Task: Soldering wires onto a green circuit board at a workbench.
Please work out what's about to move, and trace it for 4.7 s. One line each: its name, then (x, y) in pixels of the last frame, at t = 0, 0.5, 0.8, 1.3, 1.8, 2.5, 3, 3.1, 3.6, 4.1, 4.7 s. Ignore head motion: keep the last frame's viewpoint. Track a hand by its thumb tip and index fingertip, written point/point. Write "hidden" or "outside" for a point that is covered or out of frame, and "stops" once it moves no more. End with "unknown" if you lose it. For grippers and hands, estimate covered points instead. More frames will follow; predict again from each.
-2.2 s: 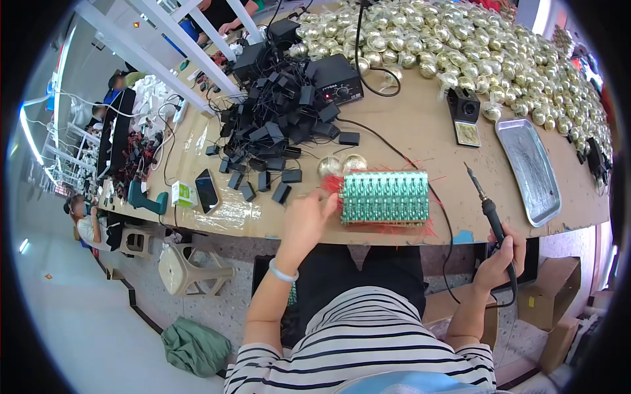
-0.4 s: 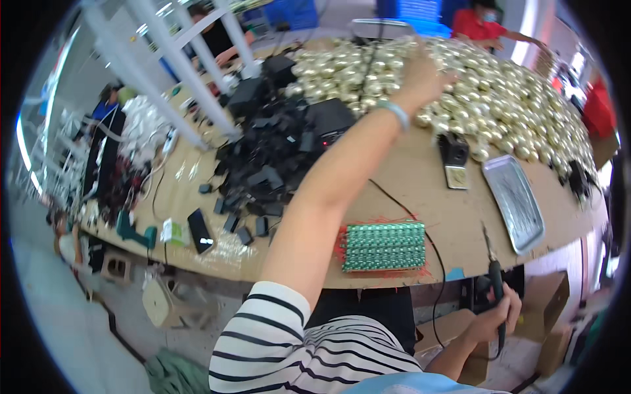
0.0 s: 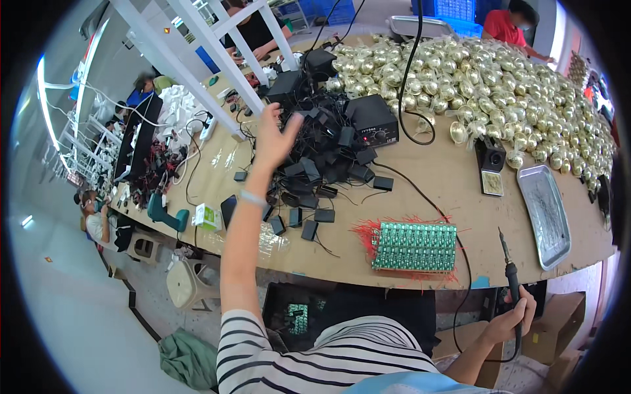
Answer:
black soldering iron: (513, 279) (511, 281) (501, 270) (490, 278) (450, 279) (429, 276) (416, 271) (414, 270) (409, 274) (402, 276) (428, 279)
left hand: (301, 115)/(290, 107) (331, 138)/(328, 142) (339, 169)/(336, 164) (341, 193)/(331, 194) (329, 195)/(324, 188) (361, 229)/(366, 225) (374, 228)/(377, 225) (375, 229)/(378, 225) (376, 236)/(379, 231) (375, 243)/(378, 235) (373, 245)/(378, 236)
right hand: (524, 301)/(521, 288) (522, 306)/(521, 291) (517, 295)/(514, 279) (506, 302)/(503, 287) (470, 294)/(464, 286) (450, 289)/(445, 283) (429, 286)/(427, 277) (427, 287)/(424, 277) (419, 295)/(416, 280) (406, 298)/(407, 289) (431, 303)/(434, 289)

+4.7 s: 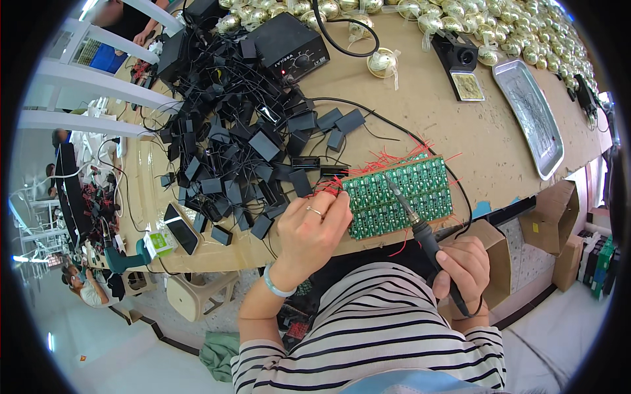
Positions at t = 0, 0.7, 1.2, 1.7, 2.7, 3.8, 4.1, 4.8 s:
black soldering iron: (426, 239) (432, 243) (434, 242) (409, 250) (394, 252) (422, 249) (429, 244) (419, 233)
black plastic box with wire: hidden (304, 163) (304, 163) (277, 209) (278, 208) hidden hidden hidden
left hand: (342, 206)/(344, 196) (325, 196)/(323, 185) (324, 198)/(324, 189) (340, 209)/(347, 201) (346, 212)/(347, 206) (345, 214)/(346, 203) (307, 152)/(303, 141) (340, 195)/(350, 183)
right hand: (437, 268)/(438, 252) (443, 269)/(445, 254) (447, 272)/(449, 256) (427, 268)/(423, 259) (409, 274)/(406, 266) (438, 271)/(435, 261) (446, 267)/(444, 256) (440, 253)/(437, 242)

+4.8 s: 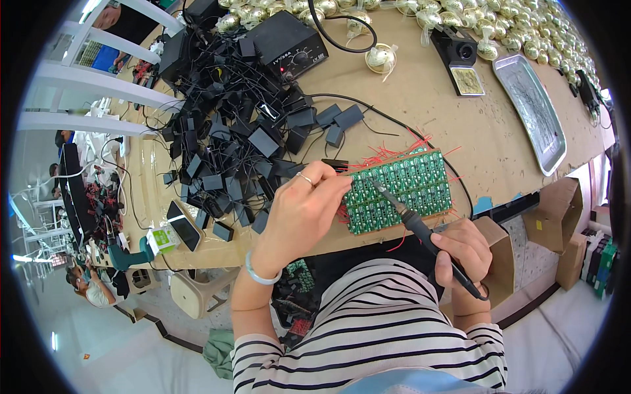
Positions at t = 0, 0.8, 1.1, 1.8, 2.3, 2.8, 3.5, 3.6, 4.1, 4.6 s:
black soldering iron: (418, 228) (399, 227) (431, 227) (431, 238) (413, 246) (401, 248) (428, 246) (427, 248) (431, 243) (434, 238)
black plastic box with wire: hidden (298, 171) (298, 170) (324, 188) stops
left hand: (339, 189)/(349, 177) (344, 186)/(346, 181) (346, 186)/(346, 182) (331, 218)/(348, 209) (349, 203)/(355, 197) (352, 203)/(353, 199) (353, 203)/(352, 199) (351, 202)/(350, 199) (282, 135)/(267, 125) (286, 142)/(297, 129)
right hand: (439, 248)/(437, 236) (415, 250)/(411, 242) (441, 255)/(443, 241) (445, 262)/(445, 248) (431, 265)/(426, 255) (412, 273)/(412, 263) (436, 281)/(441, 261) (436, 281)/(439, 262) (447, 269)/(445, 255) (445, 262)/(448, 247)

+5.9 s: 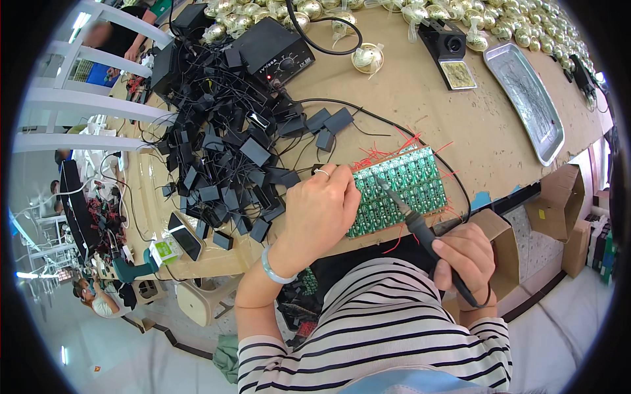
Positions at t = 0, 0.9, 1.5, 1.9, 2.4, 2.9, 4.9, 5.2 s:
black soldering iron: (421, 230) (433, 238) (418, 245) (413, 242) (403, 247) (435, 244) (420, 227) (415, 224)
left hand: (352, 184)/(345, 185) (317, 221)/(332, 206) (343, 203)/(351, 188) (349, 201)/(357, 193) (351, 206)/(357, 198) (351, 205)/(356, 198) (356, 184)/(358, 176) (358, 182)/(356, 178)
right hand: (441, 255)/(437, 242) (451, 260)/(448, 247) (437, 261)/(432, 253) (432, 259)/(427, 250) (411, 275)/(413, 262) (439, 279)/(449, 257) (438, 246)/(434, 234) (432, 243)/(427, 232)

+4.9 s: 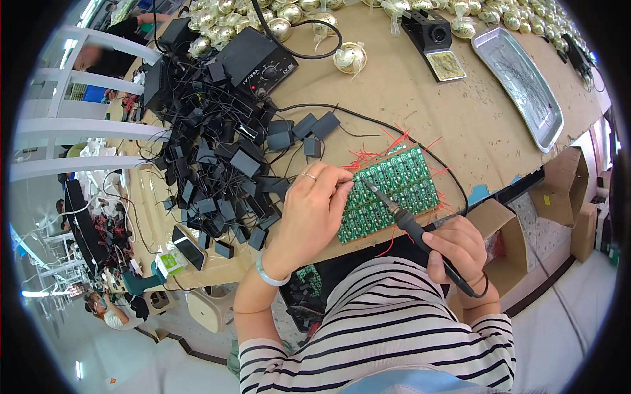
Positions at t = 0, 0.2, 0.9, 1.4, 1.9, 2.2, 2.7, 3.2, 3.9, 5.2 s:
black soldering iron: (412, 228) (407, 225) (418, 233) (431, 233) (429, 235) (427, 240) (415, 244) (408, 246) (434, 245) (447, 240)
left hand: (346, 188)/(347, 180) (347, 185)/(345, 182) (349, 185)/(344, 182) (343, 182)/(338, 165) (326, 172)/(321, 154) (327, 169)/(331, 162) (351, 200)/(353, 197) (353, 202)/(355, 197) (351, 202)/(353, 198) (291, 141)/(285, 142)
right hand: (433, 245)/(426, 234) (427, 243)/(420, 233) (429, 260)/(430, 247) (447, 258)/(443, 246) (448, 258)/(443, 247) (445, 261)/(441, 251) (434, 262)/(427, 251) (426, 268)/(421, 259) (439, 282)/(448, 258) (459, 267)/(461, 252)

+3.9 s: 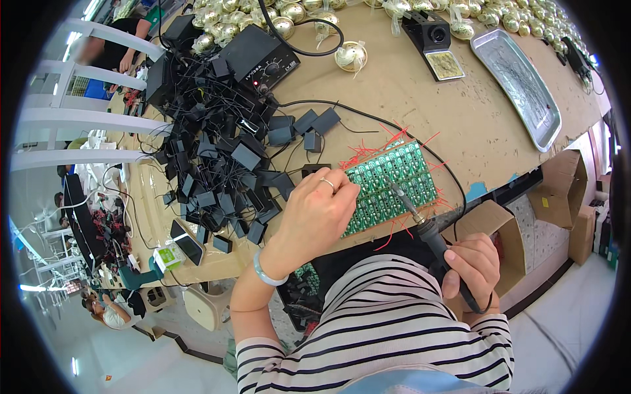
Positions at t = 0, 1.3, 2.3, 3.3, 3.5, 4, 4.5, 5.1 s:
black soldering iron: (433, 238) (445, 234) (437, 218) (412, 219) (412, 219) (432, 219) (440, 218) (447, 218)
black plastic box with wire: (313, 142) (313, 142) hidden (294, 167) (295, 166) (293, 166) hidden hidden
left hand: (350, 196)/(352, 191) (291, 136)/(286, 137) (324, 155)/(348, 127) (352, 174)/(354, 170) (353, 173)/(355, 170) (351, 174)/(353, 171) (345, 156)/(345, 151) (311, 137)/(309, 135)
right hand: (437, 276)/(446, 251) (457, 261)/(459, 245) (456, 238)/(453, 228) (429, 237)/(422, 226) (430, 237)/(422, 226) (452, 243)/(448, 230) (457, 242)/(454, 228) (462, 242)/(461, 229)

